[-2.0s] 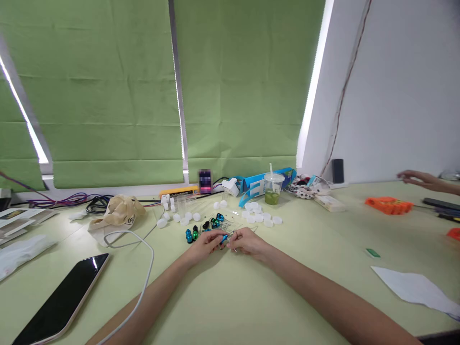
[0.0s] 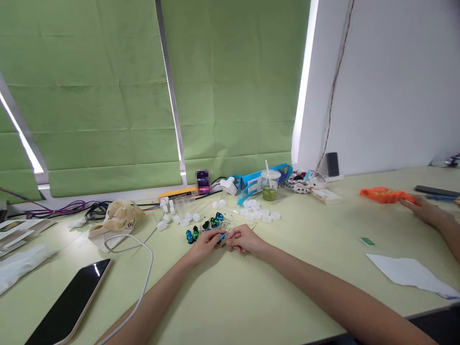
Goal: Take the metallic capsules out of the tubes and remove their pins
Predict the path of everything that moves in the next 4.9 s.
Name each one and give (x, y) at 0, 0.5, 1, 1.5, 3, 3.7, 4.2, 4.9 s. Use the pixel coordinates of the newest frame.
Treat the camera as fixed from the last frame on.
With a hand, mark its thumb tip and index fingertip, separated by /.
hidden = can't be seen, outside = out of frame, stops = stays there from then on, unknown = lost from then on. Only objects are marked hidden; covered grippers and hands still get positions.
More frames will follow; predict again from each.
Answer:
blue metallic capsule: (223, 237) (224, 237) (224, 237) (223, 237) (180, 229) (183, 234) stops
left hand: (224, 233)/(229, 235) (224, 235)/(231, 234) (225, 237)/(232, 234) (223, 234)/(229, 235) (183, 233)/(184, 230) (219, 234)/(220, 229) (216, 226)/(219, 226) (220, 225)/(222, 226)
right hand: (226, 242)/(228, 243) (227, 243)/(230, 242) (226, 244)/(227, 242) (228, 242)/(229, 240) (232, 230)/(231, 234) (228, 234)/(228, 237) (229, 233)/(227, 235) (228, 229)/(225, 232)

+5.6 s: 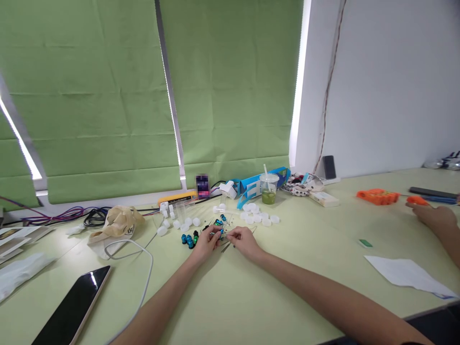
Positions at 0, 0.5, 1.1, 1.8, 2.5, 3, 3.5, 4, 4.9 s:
blue metallic capsule: (221, 233) (223, 233) (225, 235) (225, 237) (225, 237) (226, 237) (226, 237) (209, 230) (183, 218)
left hand: (223, 231)/(223, 232) (225, 232)/(225, 234) (225, 236)/(226, 235) (225, 237)/(228, 235) (225, 236)/(228, 236) (226, 237)/(229, 235) (228, 237)/(231, 236) (225, 241)/(231, 238) (184, 217)/(185, 215)
right hand: (228, 237)/(226, 239) (230, 242)/(230, 244) (225, 245)/(232, 242) (226, 244)/(229, 246) (227, 243)/(229, 245) (224, 244)/(230, 246) (225, 242)/(233, 241) (229, 233)/(230, 240) (231, 234)/(236, 233)

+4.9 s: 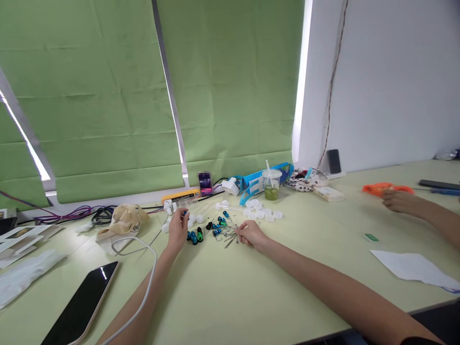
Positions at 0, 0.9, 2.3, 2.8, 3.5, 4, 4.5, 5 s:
blue metallic capsule: (186, 215) (191, 230) stops
blue metallic capsule: (216, 229) (215, 232) (224, 232) (223, 227) (225, 229) stops
left hand: (187, 214)/(188, 212) (219, 233)/(218, 230) (229, 236)/(228, 230) (223, 229)/(226, 228) (227, 232)/(228, 232) (225, 232)/(228, 230) (228, 232)/(233, 227) (227, 233)/(231, 225)
right hand: (234, 230)/(240, 229) (234, 227)/(236, 227) (230, 233)/(229, 234) (231, 231)/(229, 231) (233, 233)/(230, 235) (236, 233)/(232, 234) stops

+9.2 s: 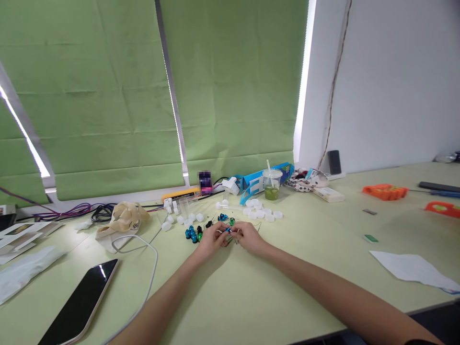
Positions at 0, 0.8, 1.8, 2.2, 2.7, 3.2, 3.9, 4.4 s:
blue metallic capsule: (228, 230) (210, 225) (190, 227) (182, 228) stops
black metallic capsule: (209, 224) (209, 224) (209, 224) (209, 224) (214, 225) (218, 225) (222, 228) (224, 230)
left hand: (231, 232)/(231, 232) (212, 227)/(214, 225) (194, 229)/(197, 226) (204, 227)/(212, 221) (207, 226)/(211, 225) (219, 221)/(223, 222) (228, 232)/(228, 228) (231, 235)/(230, 231)

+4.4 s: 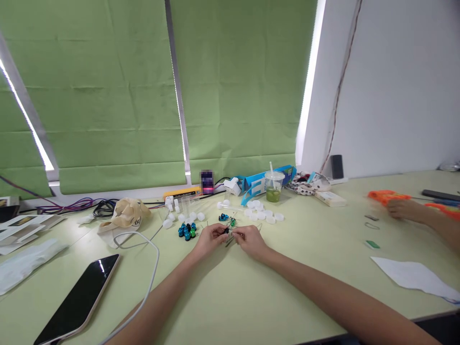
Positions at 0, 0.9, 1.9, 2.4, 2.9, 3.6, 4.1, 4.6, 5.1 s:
black metallic capsule: (226, 230) (226, 230) (226, 230) (226, 232) (221, 231) (215, 230) (203, 228) (193, 226) (193, 226)
left hand: (232, 235)/(231, 231) (230, 233)/(234, 229) (228, 233)/(233, 229) (229, 235)/(236, 231) (228, 235)/(234, 242) (221, 228)/(224, 228) (206, 229)/(211, 223) (220, 232)/(220, 230) (221, 231)/(220, 230)
right hand: (236, 234)/(234, 242) (230, 238)/(232, 240) (230, 238)/(232, 240) (230, 239)/(233, 236) (231, 240)/(231, 237) (234, 236)/(232, 236) (236, 227)/(238, 231) (237, 228)/(235, 229) (230, 233)/(228, 234)

